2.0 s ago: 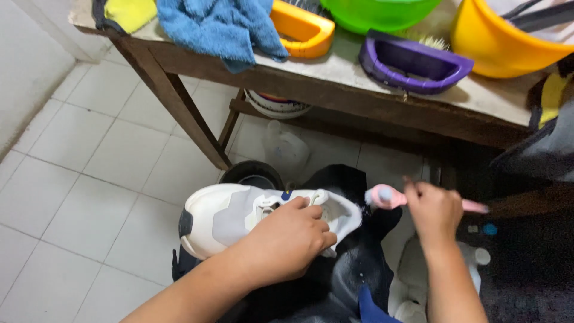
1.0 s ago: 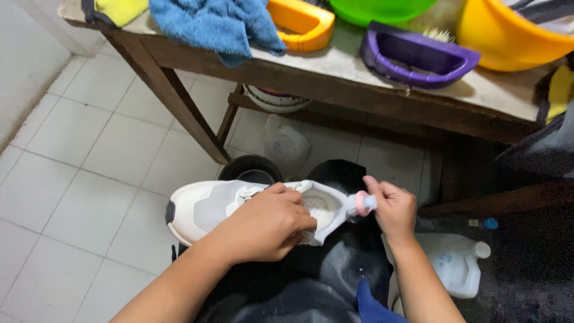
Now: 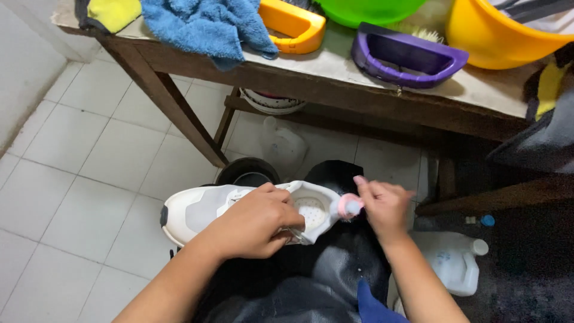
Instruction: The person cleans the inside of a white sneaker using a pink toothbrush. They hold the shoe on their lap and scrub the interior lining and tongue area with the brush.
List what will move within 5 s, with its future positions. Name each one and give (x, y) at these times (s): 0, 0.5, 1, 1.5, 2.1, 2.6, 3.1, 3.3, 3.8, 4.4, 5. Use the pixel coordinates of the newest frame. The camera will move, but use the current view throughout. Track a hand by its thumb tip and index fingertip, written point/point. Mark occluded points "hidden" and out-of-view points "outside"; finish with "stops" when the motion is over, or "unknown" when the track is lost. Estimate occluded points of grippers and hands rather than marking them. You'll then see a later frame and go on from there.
pink brush: (368, 203) (372, 195) (374, 195) (395, 190) (399, 186) (381, 209) (409, 187) (386, 198) (400, 185) (388, 197) (389, 193)
left hand: (290, 238)/(296, 234) (286, 232)/(290, 228) (290, 231)/(293, 226) (300, 238)/(297, 241) (296, 239)/(300, 236) (292, 234)/(300, 230) (299, 244)/(296, 247) (309, 241)/(303, 249) (298, 246)/(297, 249) (298, 248)/(297, 249) (291, 244)/(288, 243)
right hand: (358, 180)/(368, 204) (366, 177)/(370, 193) (361, 175)/(374, 195) (387, 168)/(397, 190) (392, 168)/(403, 188) (363, 188)/(374, 213) (405, 164)/(407, 174) (372, 177)/(382, 198) (395, 165)/(400, 184) (380, 181)/(383, 193) (381, 174)/(387, 192)

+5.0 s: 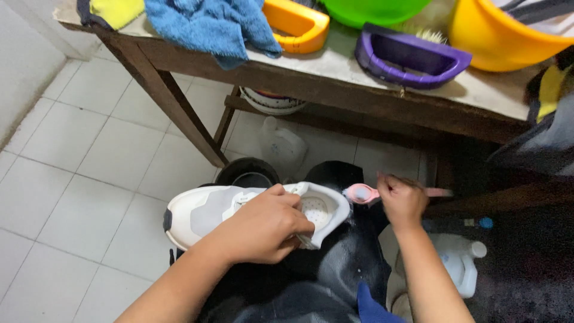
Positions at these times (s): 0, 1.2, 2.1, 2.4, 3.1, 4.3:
white sneaker: (254, 215) (256, 215) (258, 214) (257, 214) (260, 220) (296, 237)
pink brush: (389, 193) (368, 203) (381, 196) (382, 195) (380, 190) (408, 231)
left hand: (291, 243)/(289, 242) (293, 242)/(295, 240) (294, 245)/(297, 241) (296, 245)/(297, 242) (302, 252)/(302, 251) (283, 234)/(284, 235)
right hand: (382, 174)/(387, 193) (359, 182)/(371, 208) (380, 175)/(390, 201) (378, 177)/(386, 200) (362, 168)/(382, 193) (364, 225)/(346, 206)

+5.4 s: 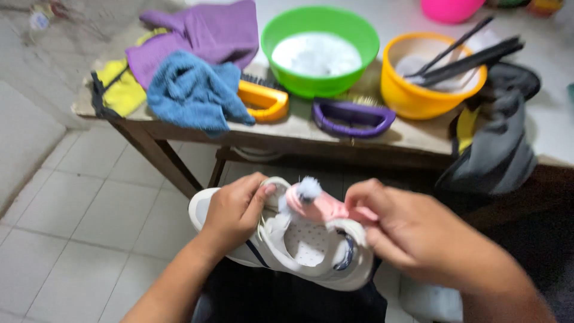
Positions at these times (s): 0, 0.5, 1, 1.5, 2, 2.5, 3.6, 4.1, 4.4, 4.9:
white sneaker: (280, 235) (299, 154) (302, 153) (286, 173) (259, 264) (268, 261) (273, 260) stops
pink brush: (352, 214) (377, 40) (386, 51) (371, 79) (336, 245) (348, 273) (343, 272) (360, 276) (349, 262) (377, 282)
left hand: (269, 188)/(263, 201) (282, 91)/(282, 109) (284, 92)/(286, 110) (280, 110)/(267, 129) (282, 240)/(283, 242) (288, 243)/(288, 245) (296, 255)/(303, 252) (301, 253)/(309, 249) (297, 254)/(304, 250) (295, 253)/(308, 241)
right hand: (362, 234)/(352, 209) (352, 56)/(344, 48) (368, 56)/(365, 60) (377, 95)/(351, 70) (338, 253)/(314, 239) (349, 277)/(330, 271) (344, 275)/(327, 268) (366, 280)/(340, 274) (354, 271)/(331, 257) (384, 296)/(347, 277)

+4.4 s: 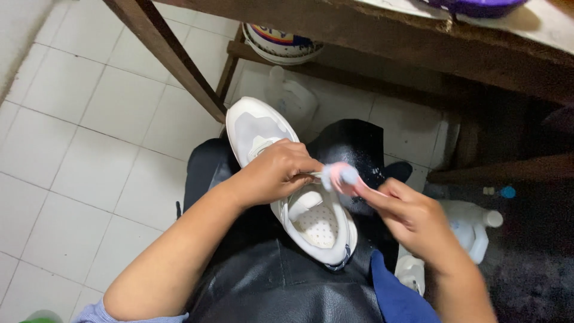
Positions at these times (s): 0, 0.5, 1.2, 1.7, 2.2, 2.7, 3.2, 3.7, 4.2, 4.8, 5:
white sneaker: (291, 183) (289, 182) (288, 184) (265, 169) (267, 163) stops
pink brush: (377, 197) (407, 225) (393, 228) (384, 216) (377, 200) (368, 198) (374, 224) (389, 233) (388, 217) (374, 202) (389, 232)
left hand: (316, 179)/(325, 176) (315, 178)/(334, 167) (308, 176)/(318, 174) (295, 161)/(307, 161) (307, 164)/(319, 159) (309, 158)/(320, 154) (305, 160)/(319, 157) (312, 160)/(321, 156) (308, 160)/(319, 157) (314, 161)/(324, 157) (314, 161)/(323, 158)
right hand: (379, 207)/(357, 189) (411, 239)/(372, 214) (397, 239)/(364, 218) (393, 227)/(360, 205) (384, 213)/(359, 185) (372, 213)/(353, 185) (376, 237)/(356, 208) (396, 250)/(370, 221) (394, 234)/(368, 205) (376, 218)/(357, 184) (393, 249)/(369, 224)

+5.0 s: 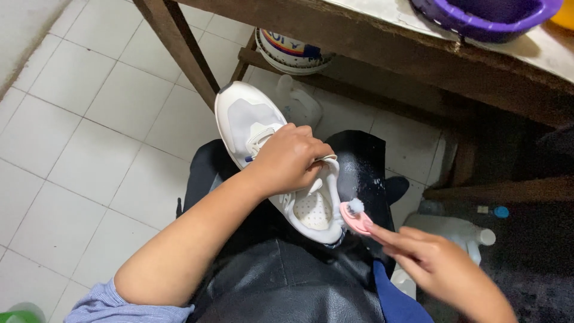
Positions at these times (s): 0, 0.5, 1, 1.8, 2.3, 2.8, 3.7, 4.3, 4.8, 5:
pink brush: (387, 239) (384, 221) (385, 201) (388, 226) (384, 212) (375, 202) (363, 200) (395, 222) (387, 209) (372, 220)
left hand: (320, 165)/(328, 163) (313, 161)/(324, 161) (320, 166)/(333, 163) (313, 165)/(327, 163) (313, 164)/(326, 163) (318, 164)/(334, 164) (318, 167)/(324, 172) (310, 171)/(329, 158) (314, 171)/(337, 155) (304, 165)/(328, 153)
right hand: (391, 256)/(369, 229) (389, 237)/(367, 203) (380, 214)/(371, 188) (388, 242)/(370, 214) (380, 227)/(369, 193) (372, 220)/(359, 190) (374, 214)/(349, 185) (405, 238)/(376, 208) (387, 222)/(368, 194) (378, 234)/(353, 208)

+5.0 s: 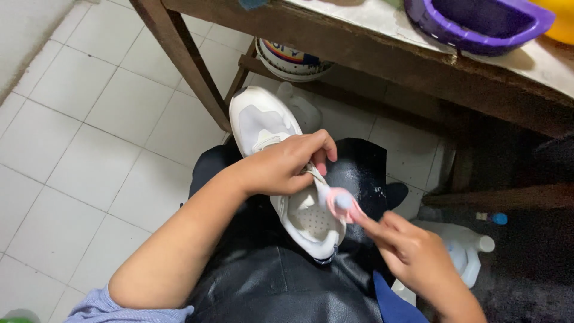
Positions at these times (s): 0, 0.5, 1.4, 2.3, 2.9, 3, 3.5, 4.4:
white sneaker: (285, 174) (285, 174) (285, 174) (277, 165) (277, 164) (277, 164) (271, 170) (270, 171)
pink brush: (373, 228) (386, 245) (383, 247) (410, 217) (404, 222) (395, 224) (396, 221) (393, 208)
left hand: (306, 173)/(329, 161) (301, 173)/(322, 166) (309, 168)/(319, 172) (320, 160)/(320, 158) (323, 156)/(317, 156) (313, 156)/(317, 154) (307, 151)/(311, 146) (305, 152)/(310, 143)
right hand: (378, 242)/(354, 216) (388, 262)/(364, 234) (386, 262)/(360, 236) (403, 223)/(397, 203) (397, 225)/(390, 208) (386, 228)/(378, 212) (386, 223)/(378, 209) (383, 213)/(374, 196)

